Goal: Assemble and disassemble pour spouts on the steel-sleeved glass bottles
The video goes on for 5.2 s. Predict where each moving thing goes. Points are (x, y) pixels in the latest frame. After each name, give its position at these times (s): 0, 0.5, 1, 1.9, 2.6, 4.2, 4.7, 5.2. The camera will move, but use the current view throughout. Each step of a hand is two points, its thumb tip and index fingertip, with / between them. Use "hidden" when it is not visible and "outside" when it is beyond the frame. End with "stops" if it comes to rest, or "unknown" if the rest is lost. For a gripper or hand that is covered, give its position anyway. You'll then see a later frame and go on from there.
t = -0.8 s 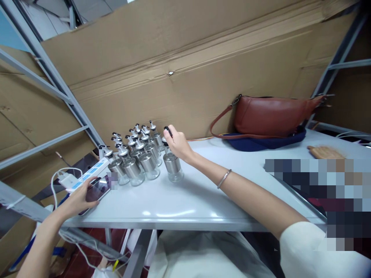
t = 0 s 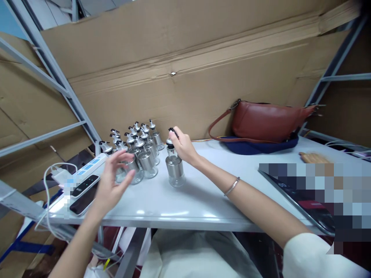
steel-sleeved glass bottle: (175, 169) (182, 177) (182, 181) (183, 184) (181, 182) (159, 159) (158, 160) (156, 161)
silver pour spout: (171, 138) (177, 144) (178, 145) (181, 151) (178, 151) (153, 139) (152, 140) (150, 141)
black spout lever cap: (173, 130) (176, 134) (178, 136) (181, 143) (178, 143) (153, 133) (151, 134) (148, 135)
black spout stopper: (170, 146) (177, 151) (179, 152) (183, 158) (179, 157) hidden hidden hidden
left hand: (134, 170)/(127, 150) (178, 152)/(176, 139) (178, 162)/(172, 144) (183, 166)/(179, 151) (177, 164)/(175, 149) unknown
right hand: (169, 132)/(171, 139) (180, 139)/(175, 146) (172, 158)/(173, 145) (180, 163)/(177, 154) (174, 167)/(174, 151) (162, 134)/(154, 136) unknown

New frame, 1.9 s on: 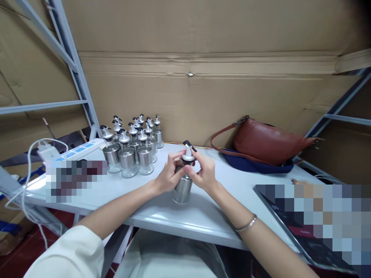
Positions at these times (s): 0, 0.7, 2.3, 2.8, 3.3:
steel-sleeved glass bottle: (183, 188) (180, 185) (158, 157) (156, 157) (154, 158)
silver pour spout: (188, 154) (184, 152) (157, 135) (155, 135) (153, 136)
black spout lever cap: (190, 145) (186, 145) (157, 128) (155, 129) (152, 129)
left hand: (187, 169)/(185, 153) (179, 165)/(181, 150) unknown
right hand: (184, 165)/(182, 155) (177, 168)/(180, 152) (167, 131)/(158, 132) unknown

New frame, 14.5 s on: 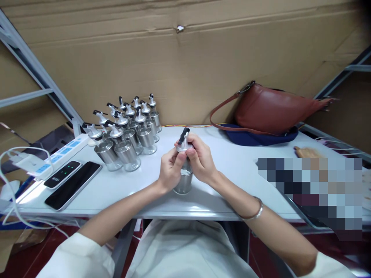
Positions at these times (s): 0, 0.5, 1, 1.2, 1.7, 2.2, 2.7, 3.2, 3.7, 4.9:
steel-sleeved glass bottle: (183, 177) (183, 176) (179, 169) (161, 157) (144, 150) stops
silver pour spout: (184, 144) (187, 143) (190, 129) (191, 127) (187, 134) (180, 149) (181, 152) (181, 150) (181, 150) (180, 146)
black spout lever cap: (184, 134) (190, 133) (188, 123) (189, 124) (187, 127) (182, 143) (190, 144) (198, 144) (207, 145) (198, 139)
black spout stopper: hidden hidden (192, 136) (193, 134) (189, 140) (179, 155) (178, 156) (179, 155) stops
left hand: (184, 152)/(188, 157) (185, 151)/(192, 144) (178, 145)/(183, 143) (158, 133)/(160, 130) (192, 144)/(183, 143) (191, 154)/(185, 153) (190, 156)/(186, 157) (191, 155)/(182, 151) (189, 153)/(181, 150) (181, 144)/(183, 150)
right hand: (189, 151)/(179, 148) (191, 152)/(182, 144) (202, 120)/(182, 133) (198, 121)/(187, 133) (192, 131)/(187, 138) (181, 148)/(180, 140) (183, 146)/(185, 151) (189, 137)/(188, 142) (205, 142)/(207, 144) (195, 135)/(200, 142)

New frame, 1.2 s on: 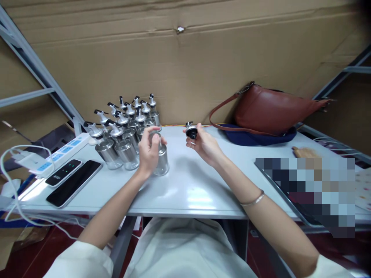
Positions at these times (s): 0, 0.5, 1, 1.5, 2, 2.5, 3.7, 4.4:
steel-sleeved glass bottle: (161, 157) (145, 149) stops
silver pour spout: (191, 127) (187, 134) (180, 149) (180, 151) (181, 150) (181, 149) (179, 146) (178, 145)
black spout lever cap: (189, 124) (187, 127) (182, 143) (190, 143) (198, 144) (206, 145) (197, 139) (206, 146)
black spout stopper: (192, 134) (188, 140) (179, 154) (178, 155) (178, 154) (177, 153) (179, 152) (174, 149)
left hand: (158, 133)/(159, 129) (192, 143)/(182, 143) (190, 153)/(185, 152) (189, 155)/(186, 156) (190, 154)/(181, 150) (188, 153)/(180, 150) (180, 144)/(182, 149) (182, 147)/(180, 147)
right hand: (197, 121)/(186, 133) (192, 131)/(186, 137) (181, 148)/(179, 140) (182, 145)/(184, 151) (188, 137)/(187, 142) (205, 142)/(206, 144) (195, 134)/(200, 142) (212, 143)/(209, 144)

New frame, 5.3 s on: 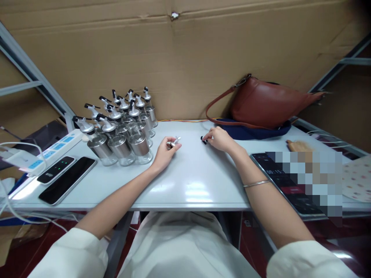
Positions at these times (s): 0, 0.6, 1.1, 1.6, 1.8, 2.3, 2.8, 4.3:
silver pour spout: (174, 142) (181, 140) (178, 142) (181, 142) (180, 143) (182, 146) (172, 140) (177, 134)
black spout stopper: (169, 144) (176, 143) (180, 141) (187, 141) (186, 142) (186, 144) (183, 136) (195, 153)
left hand: (181, 144)/(176, 142) (184, 148)/(178, 139) (179, 144)/(176, 142) (180, 145)/(181, 141) (181, 146)/(181, 143) (183, 145)/(182, 152) (171, 131)/(167, 145) (173, 137)/(176, 136)
right hand: (209, 138)/(202, 141) (186, 139)/(185, 142) (181, 144)/(182, 143) (188, 137)/(190, 145) (185, 138)/(189, 147) (183, 137)/(191, 148) (186, 137)/(184, 136) (204, 141)/(198, 142)

